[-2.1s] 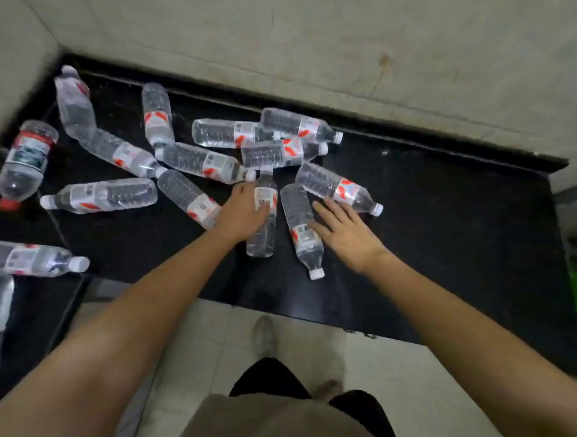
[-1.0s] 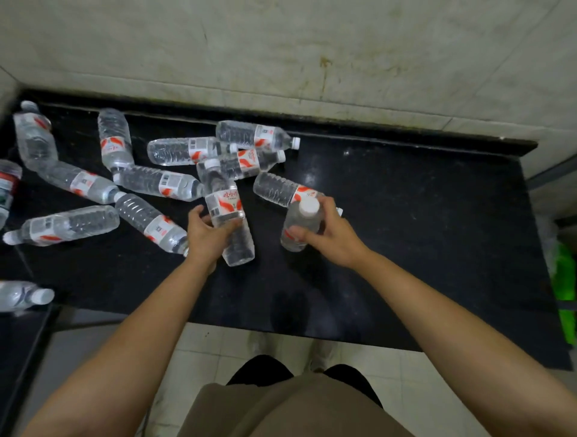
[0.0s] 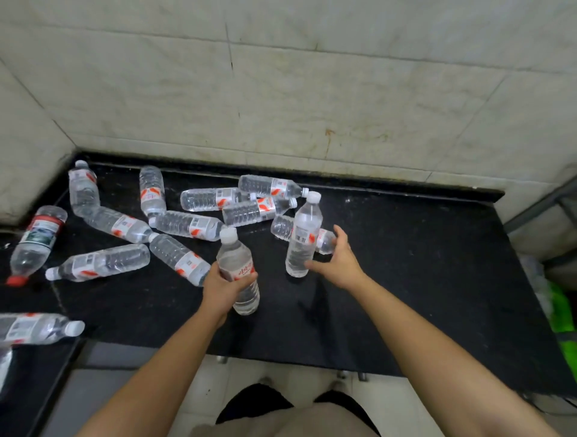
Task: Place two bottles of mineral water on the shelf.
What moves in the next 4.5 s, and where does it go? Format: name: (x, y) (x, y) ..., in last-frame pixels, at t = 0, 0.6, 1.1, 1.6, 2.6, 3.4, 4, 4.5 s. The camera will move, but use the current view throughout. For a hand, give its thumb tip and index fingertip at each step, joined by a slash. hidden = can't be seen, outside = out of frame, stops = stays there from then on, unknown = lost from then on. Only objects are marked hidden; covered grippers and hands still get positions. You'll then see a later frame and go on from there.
white-capped water bottle: (238, 272) (223, 279) (231, 262) (334, 229) outside outside outside outside
white-capped water bottle: (304, 235) (284, 247) (292, 266) (409, 271) outside outside outside outside
left hand: (255, 277)/(237, 262) (238, 297)/(222, 270) (243, 276)/(232, 257) (344, 214)/(343, 220) outside outside outside outside
right hand: (305, 264)/(334, 229) (271, 263)/(296, 234) (285, 269)/(293, 262) (404, 263)/(400, 258) outside outside outside outside

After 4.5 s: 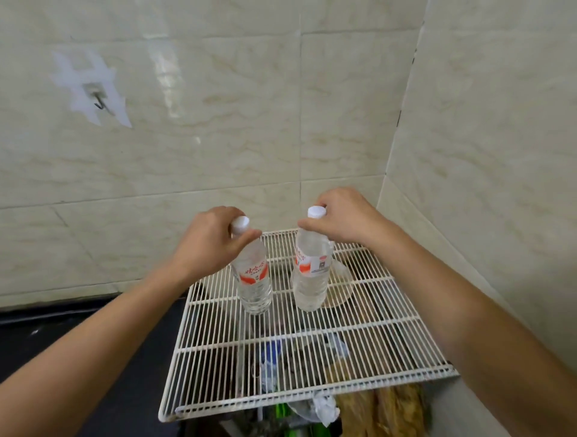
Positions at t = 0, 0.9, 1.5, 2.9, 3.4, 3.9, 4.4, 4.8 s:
white-capped water bottle: (252, 268) (278, 206) (284, 208) stops
white-capped water bottle: (312, 259) (313, 204) (309, 205) (301, 210) stops
left hand: (258, 230)/(242, 223) (279, 174)/(269, 167) (291, 175)/(281, 165) outside outside outside outside outside
right hand: (301, 221)/(328, 225) (314, 173)/(312, 159) (304, 172)/(306, 153) (91, 358)/(98, 308) outside outside outside outside

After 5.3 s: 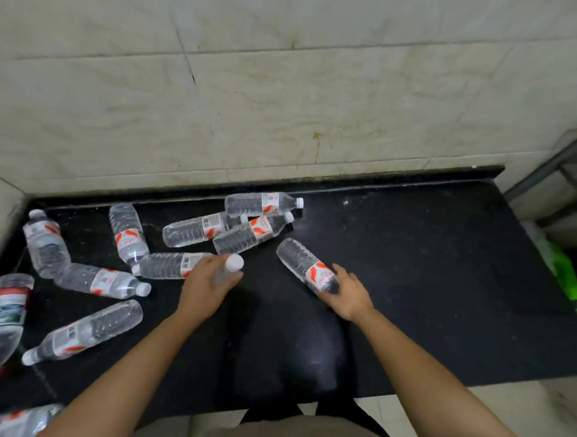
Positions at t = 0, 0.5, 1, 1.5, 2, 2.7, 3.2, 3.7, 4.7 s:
white-capped water bottle: (219, 274) (288, 270) (281, 273) (279, 273) (361, 295) outside outside outside outside
white-capped water bottle: (308, 267) (343, 266) (328, 277) (330, 278) (428, 327) outside outside outside outside
left hand: (238, 275)/(233, 258) (296, 265)/(290, 248) (283, 266)/(281, 251) (286, 263)/(284, 250) (359, 259)/(353, 250) outside outside outside outside
right hand: (318, 292)/(335, 264) (345, 252)/(349, 243) (315, 261)/(335, 258) (317, 278)/(333, 255) (472, 293)/(455, 319) outside outside outside outside

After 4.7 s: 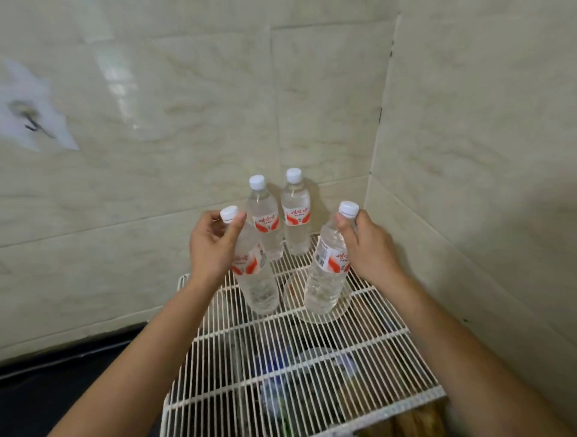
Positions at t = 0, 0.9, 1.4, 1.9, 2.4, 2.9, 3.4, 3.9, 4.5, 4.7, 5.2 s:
white-capped water bottle: (250, 261) (222, 232) (233, 231) (236, 229) stops
white-capped water bottle: (331, 259) (335, 221) (324, 216) (323, 213) (323, 213) (323, 213) hidden hidden hidden hidden hidden
left hand: (244, 213)/(235, 215) (244, 253)/(225, 233) (253, 255)/(241, 246) (251, 256)/(239, 246) (239, 283)/(215, 265) outside outside unknown
right hand: (339, 214)/(346, 224) (326, 260)/(344, 224) (317, 249)/(333, 230) (315, 245)/(332, 230) (312, 249)/(335, 219) (175, 359)/(184, 312) outside outside outside outside outside

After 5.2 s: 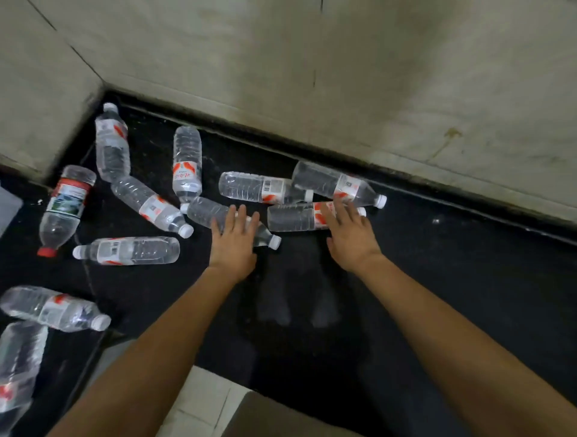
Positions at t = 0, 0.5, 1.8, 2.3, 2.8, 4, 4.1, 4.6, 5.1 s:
white-capped water bottle: (231, 222) (235, 218) (316, 258) (326, 268) (368, 276) hidden hidden hidden hidden
white-capped water bottle: (312, 216) (310, 207) (391, 274) (396, 300) (470, 320) hidden hidden hidden outside
left hand: (258, 252)/(254, 209) (245, 250)/(257, 211) (318, 235)/(313, 228) (342, 267)/(328, 236) (382, 250)/(359, 229) unknown
right hand: (331, 236)/(328, 201) (331, 222)/(321, 188) (387, 257)/(401, 233) (379, 302)/(392, 268) (459, 315)/(486, 290) unknown

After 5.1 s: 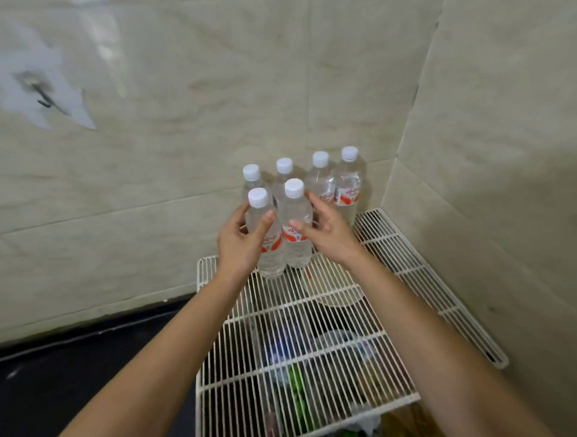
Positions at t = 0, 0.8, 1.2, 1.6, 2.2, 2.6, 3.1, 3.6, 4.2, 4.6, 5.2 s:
left hand: (273, 210)/(263, 195) (272, 259)/(261, 246) (273, 258)/(254, 244) (129, 344)/(91, 323) unknown
right hand: (289, 224)/(299, 191) (295, 261)/(299, 240) (293, 263)/(308, 237) (194, 301)/(201, 267) outside unknown

